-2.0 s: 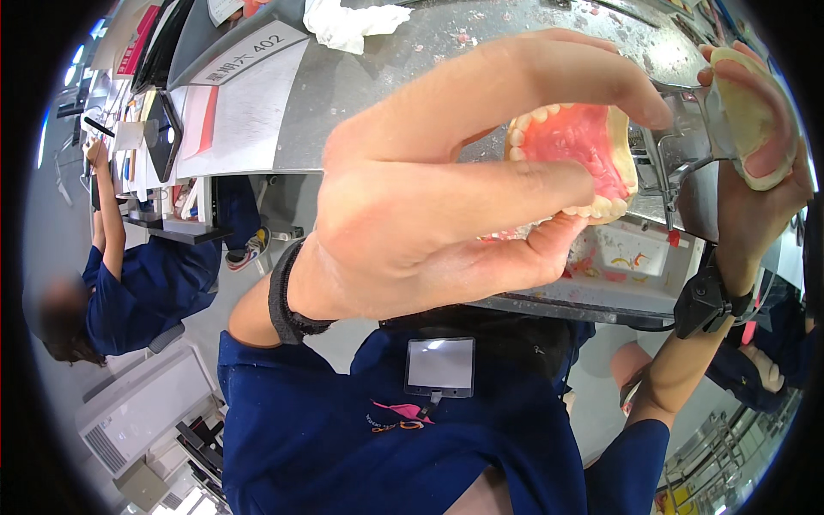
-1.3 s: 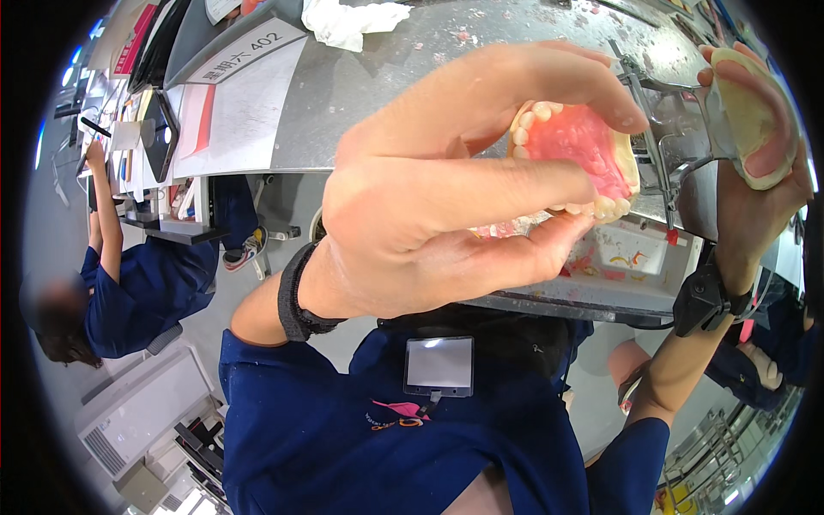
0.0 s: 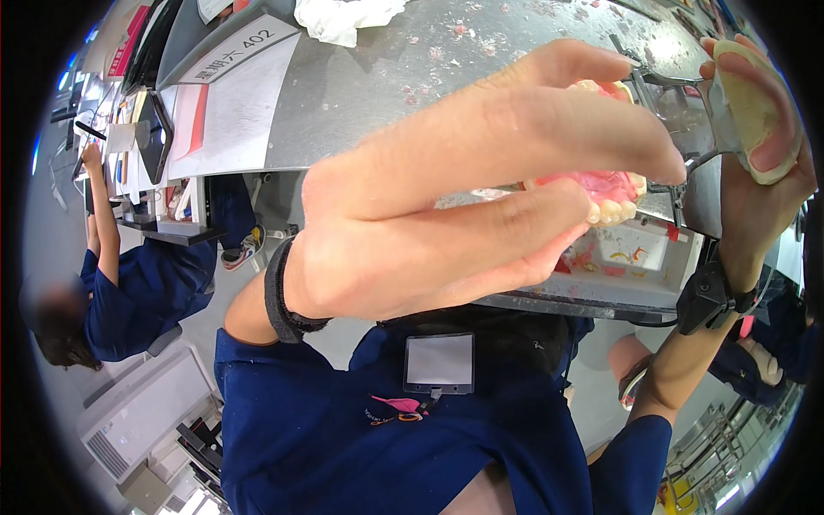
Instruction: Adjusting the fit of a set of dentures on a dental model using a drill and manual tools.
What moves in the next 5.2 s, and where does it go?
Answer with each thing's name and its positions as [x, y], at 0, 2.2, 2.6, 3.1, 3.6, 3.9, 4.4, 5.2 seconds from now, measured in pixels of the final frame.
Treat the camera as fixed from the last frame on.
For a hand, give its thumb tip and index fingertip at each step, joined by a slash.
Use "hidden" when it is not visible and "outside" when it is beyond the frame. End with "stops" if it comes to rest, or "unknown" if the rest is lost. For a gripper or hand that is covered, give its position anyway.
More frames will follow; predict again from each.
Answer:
metal articulator with dental casts and upper denture: [676, 152] [738, 114] [751, 121] [672, 148] [665, 142] [666, 120] [637, 50] [628, 28]
pink lower denture base: [779, 122] [763, 89] [739, 164] [666, 181] [656, 168] [646, 163] [636, 183] [649, 188]
thin metal wax carver: hidden hidden hidden [752, 447] [754, 418] [756, 372] [752, 333] hidden
left hand: [571, 209]/[579, 205] [742, 254]/outside unknown

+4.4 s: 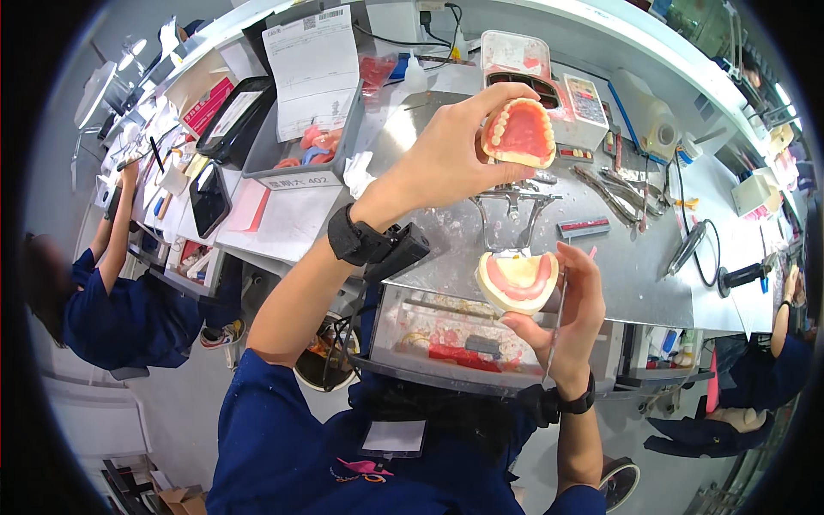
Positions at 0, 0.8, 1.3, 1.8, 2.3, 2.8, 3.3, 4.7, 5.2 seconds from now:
metal articulator with dental casts and upper denture: [515, 212] [516, 199] [516, 198] [525, 189] [512, 192] [505, 192] [501, 194] [495, 188] [490, 191]
pink lower denture base: [520, 288] [521, 287] [576, 248] [574, 229] [557, 266] [508, 264] [501, 264] [506, 247] [504, 260]
thin metal wax carver: [558, 322] [588, 187] [588, 187] [588, 187] [588, 187] hidden hidden hidden hidden
black and silver butane torch: [743, 276] [743, 276] [752, 224] [632, 172] [650, 184] [559, 185] [560, 173] [742, 266] [742, 266]
left hand: [524, 177]/[532, 104] [515, 176]/[534, 112] [516, 169]/[520, 117] [527, 165]/[520, 115] [514, 160]/[528, 120] [513, 163]/[532, 131] [510, 161]/[528, 123] [481, 159]/[485, 112] [470, 152]/[454, 120]
right hand: [496, 320]/[559, 248] [761, 257]/[777, 265] [767, 185]/[748, 204] [603, 108]/[611, 173] [647, 118]/[639, 196] [531, 177]/[552, 182] [527, 162]/[558, 172] [496, 154]/[492, 98] [504, 156]/[501, 109]

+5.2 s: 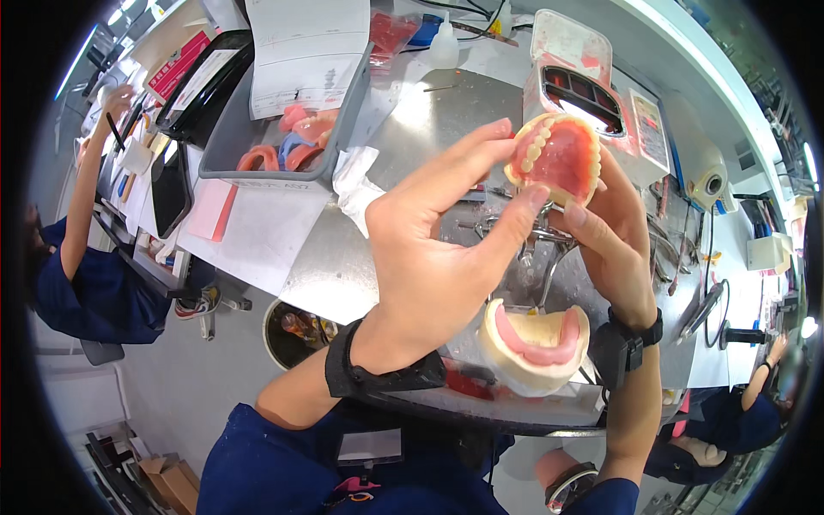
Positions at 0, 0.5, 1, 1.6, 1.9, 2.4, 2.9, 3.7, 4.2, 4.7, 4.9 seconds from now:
metal articulator with dental casts and upper denture: [538, 251] [542, 246] [543, 250] [533, 252] [527, 247] [526, 241] [537, 295] [571, 335] [583, 341] [552, 346] [552, 344]
pink lower denture base: [539, 351] [536, 367] [536, 373] [530, 369] [529, 362] [530, 312] [541, 310] [573, 350] [579, 354] [545, 356] [544, 356]
left hand: [525, 194]/[511, 141] [525, 193]/[514, 153] [527, 195]/[518, 162] [537, 207]/[512, 105] [513, 218]/[543, 112] [528, 212]/[557, 117] [492, 349]/[578, 254] [536, 351]/[615, 330] [543, 352]/[628, 337] [508, 356]/[614, 335] [512, 364]/[612, 338]
right hand: [568, 208]/[564, 127] [567, 220]/[564, 131] [568, 225]/[567, 133] [561, 217]/[556, 130] [557, 213]/[555, 130] [547, 231]/[550, 129] [582, 272]/[548, 199] [562, 372]/[620, 281] [562, 381]/[626, 293] [521, 383]/[615, 309] [525, 384]/[617, 308]

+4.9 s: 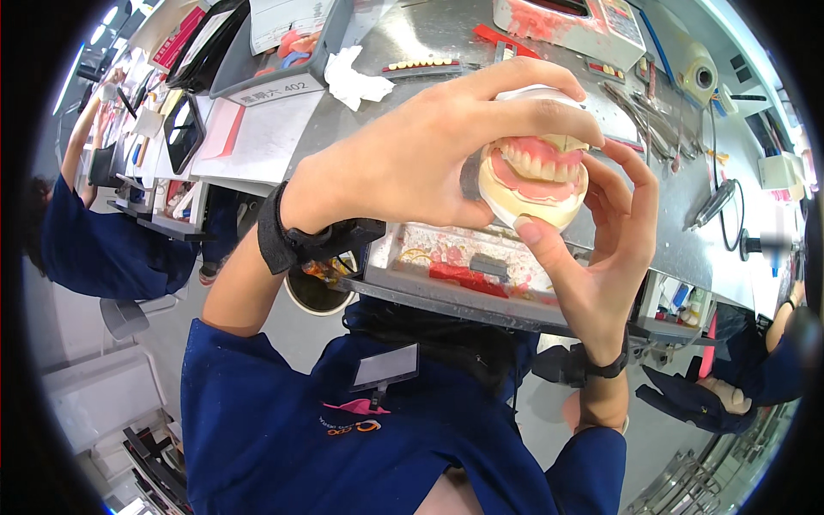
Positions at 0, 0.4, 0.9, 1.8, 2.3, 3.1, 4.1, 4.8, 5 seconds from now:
metal articulator with dental casts and upper denture: [537, 167] [520, 122] [529, 93] stops
pink lower denture base: [534, 188] [519, 207] [524, 204] stops
left hand: [504, 206]/[593, 142] [579, 151]/[564, 3] [496, 214]/[502, 192] [480, 227]/[502, 205] [484, 238]/[505, 220] [462, 203]/[498, 191] [467, 203]/[503, 192] [456, 194]/[491, 194] [458, 194]/[494, 195]
right hand: [520, 225]/[601, 136] [507, 229]/[568, 152] [755, 187]/[745, 183] [747, 81]/[748, 98] [751, 79]/[751, 99] [751, 86]/[749, 103] [754, 83]/[750, 100] [745, 86]/[747, 103] [763, 84]/[758, 97]

